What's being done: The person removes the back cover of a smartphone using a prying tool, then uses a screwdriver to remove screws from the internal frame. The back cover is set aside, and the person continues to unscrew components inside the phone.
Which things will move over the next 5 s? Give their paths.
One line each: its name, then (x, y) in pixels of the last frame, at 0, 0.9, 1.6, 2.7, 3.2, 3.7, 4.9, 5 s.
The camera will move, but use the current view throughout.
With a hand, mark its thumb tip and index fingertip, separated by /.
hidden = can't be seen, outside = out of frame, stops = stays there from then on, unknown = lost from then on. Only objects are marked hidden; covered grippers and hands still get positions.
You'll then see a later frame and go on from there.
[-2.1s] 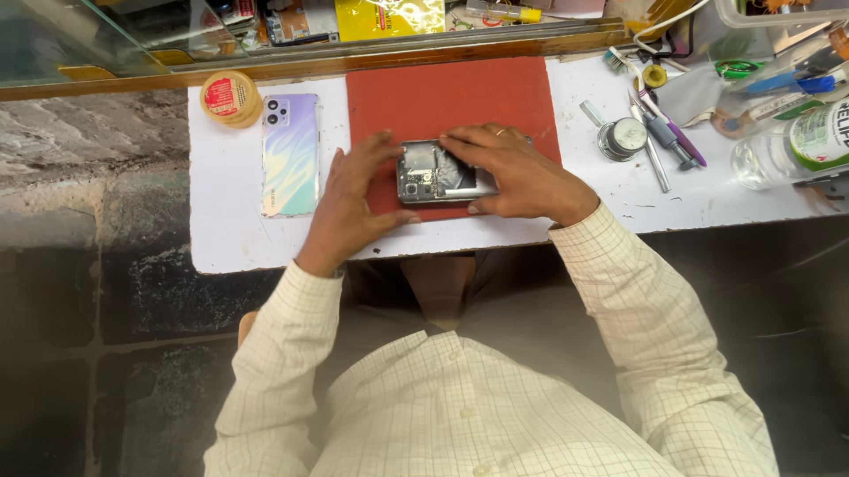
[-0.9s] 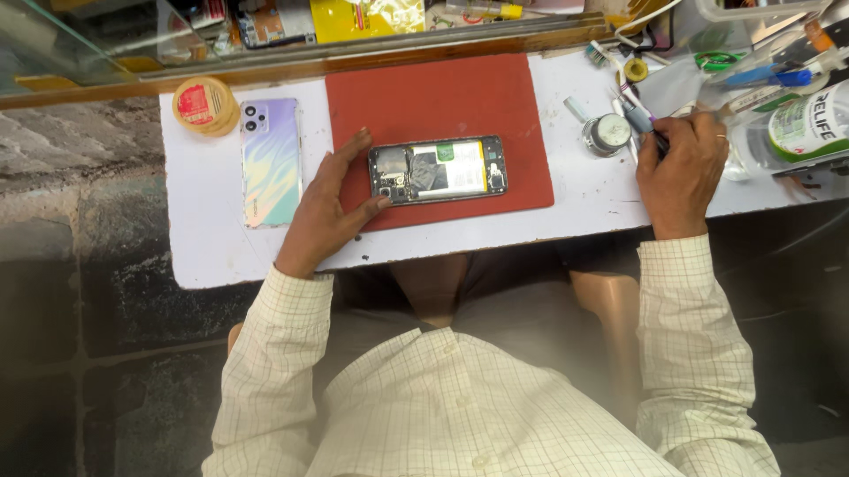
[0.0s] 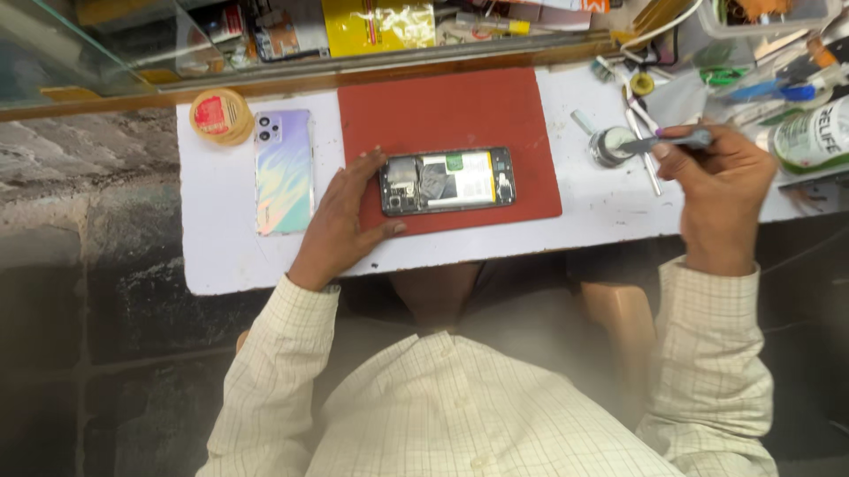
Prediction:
grey precision screwdriver: (659, 142) (567, 191) (542, 194) (517, 196) (518, 196) (516, 195) (528, 195) (527, 194)
left hand: (401, 228)/(380, 158) (320, 216)/(298, 184) (404, 230)/(384, 164) stops
right hand: (660, 148)/(670, 138) (552, 199)/(593, 161) (533, 205)/(578, 164) (525, 209)/(530, 185) (520, 206)/(554, 175) (517, 206)/(549, 174) (520, 204)/(558, 178) (527, 202)/(554, 175)

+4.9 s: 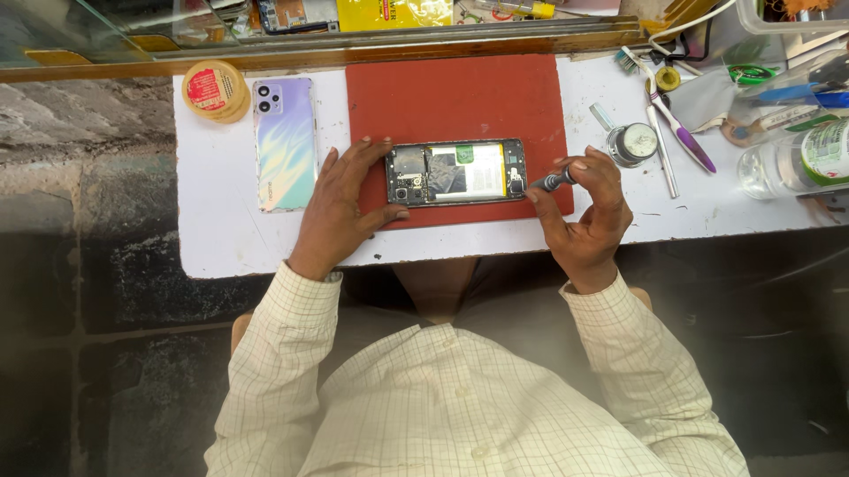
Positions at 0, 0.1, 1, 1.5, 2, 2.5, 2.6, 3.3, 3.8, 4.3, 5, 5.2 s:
left hand: (409, 216)/(386, 146) (408, 217)/(387, 147) (409, 217)/(388, 147) (408, 215)/(387, 146) (408, 216)/(387, 148) (409, 215)/(384, 141) (408, 219)/(381, 139) (399, 207)/(387, 157) (425, 202)/(419, 174) (394, 195)/(386, 163) stops
right hand: (531, 191)/(574, 166) (538, 189)/(570, 162) (532, 188)/(564, 167) (539, 190)/(572, 173) (544, 184)/(576, 166) (532, 186)/(577, 169) (535, 183)/(576, 161) (542, 192)/(569, 164) (543, 190)/(579, 163) (535, 195)/(570, 168) (531, 178)/(554, 167) (525, 193)/(526, 164)

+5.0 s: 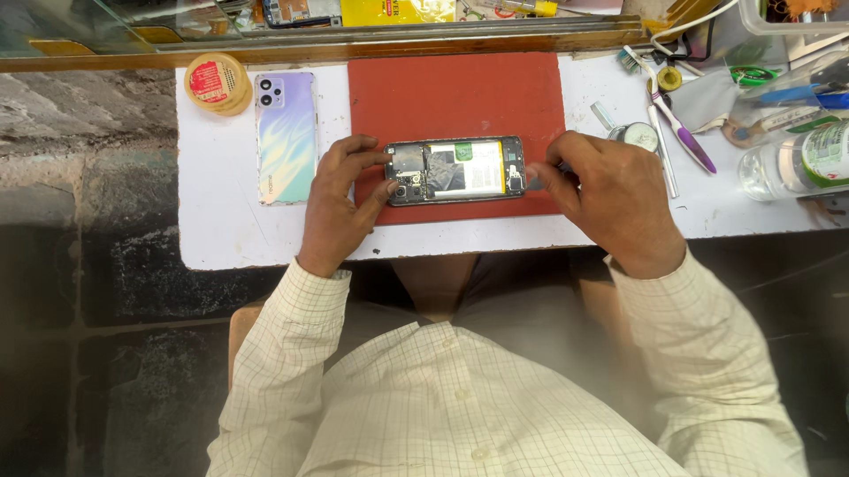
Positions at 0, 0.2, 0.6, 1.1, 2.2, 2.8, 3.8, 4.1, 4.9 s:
grey precision screwdriver: (541, 180) (542, 180) (540, 176) (554, 178) (576, 166) (572, 154) (539, 136) (542, 134) (555, 126)
right hand: (535, 176)/(558, 165) (529, 190)/(531, 161) (532, 182)/(528, 162) (538, 182)/(545, 166) (571, 173)/(583, 144) (566, 160)/(577, 128) (527, 149)/(536, 118) (529, 147)/(532, 118) (533, 140)/(579, 105)

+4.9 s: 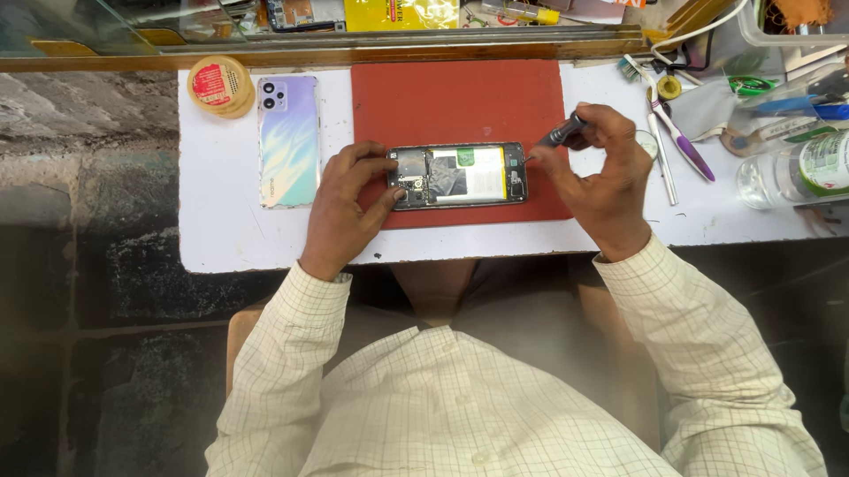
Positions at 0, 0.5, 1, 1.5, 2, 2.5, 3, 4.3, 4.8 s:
opened smartphone with exposed battery: (458, 176) (459, 175) (458, 175) (461, 173) (437, 171) (437, 171) (437, 171) (455, 171) (457, 173)
grey precision screwdriver: (560, 134) (553, 140) (557, 141) (578, 140) (600, 148) (606, 151) (602, 156) (575, 120) (569, 120)
left hand: (400, 195)/(393, 166) (401, 195)/(394, 166) (400, 195)/(393, 165) (445, 190)/(442, 166) (516, 160)/(512, 158) (511, 166)/(520, 159) (518, 159)/(521, 150) (412, 188)/(400, 152) (414, 221)/(403, 154)
right hand: (537, 147)/(584, 114) (543, 154)/(575, 116) (536, 157)/(576, 119) (560, 155)/(608, 124) (585, 156)/(642, 132) (589, 159)/(647, 136) (587, 163)/(641, 141) (561, 131)/(616, 104) (555, 132)/(603, 102)

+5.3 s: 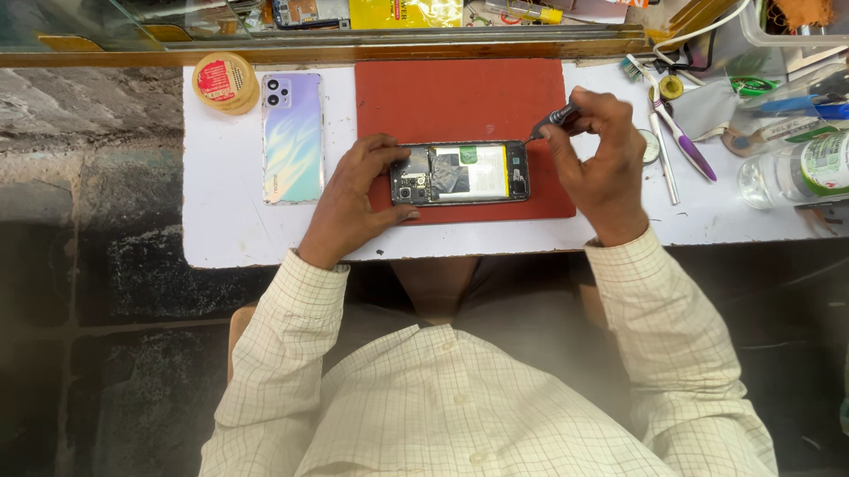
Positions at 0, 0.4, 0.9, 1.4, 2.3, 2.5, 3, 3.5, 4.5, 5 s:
grey precision screwdriver: (556, 119) (555, 112) (545, 117) (548, 116) (546, 119) (544, 122) (550, 133) (563, 127) (579, 170) (574, 186)
left hand: (417, 220)/(407, 157) (416, 219)/(406, 159) (414, 219)/(404, 158) (413, 217)/(404, 158) (412, 219)/(403, 159) (413, 218)/(404, 160) (413, 218)/(404, 159) (420, 192)/(405, 149) (384, 112)/(375, 112) (385, 111)/(374, 110)
right hand: (548, 125)/(581, 97) (536, 120)/(568, 91) (526, 120)/(537, 102) (530, 130)/(548, 92) (529, 125)/(540, 99) (533, 123)/(546, 102) (559, 141)/(548, 123) (557, 136)/(564, 117) (567, 176)/(591, 147) (565, 194)/(584, 169)

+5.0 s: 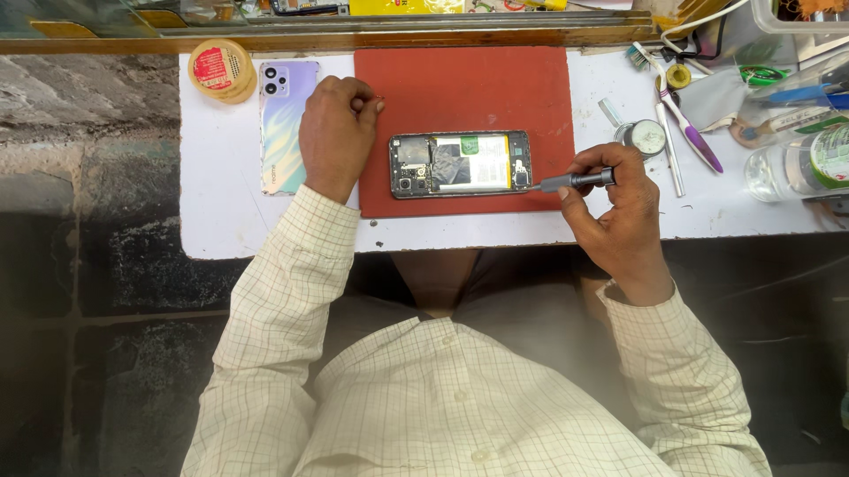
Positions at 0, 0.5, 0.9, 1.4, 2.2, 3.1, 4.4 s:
grey precision screwdriver: (573, 180) (561, 174) (535, 173) (549, 172) stops
left hand: (380, 103)/(368, 101) (378, 102)/(367, 98) (371, 145)/(363, 139) (382, 154)/(376, 150) stops
right hand: (563, 188)/(583, 162) (549, 185)/(570, 152) (513, 190)/(545, 153) (521, 183)/(571, 161) (523, 190)/(566, 167) (543, 187)/(572, 171) (532, 183)/(566, 153)

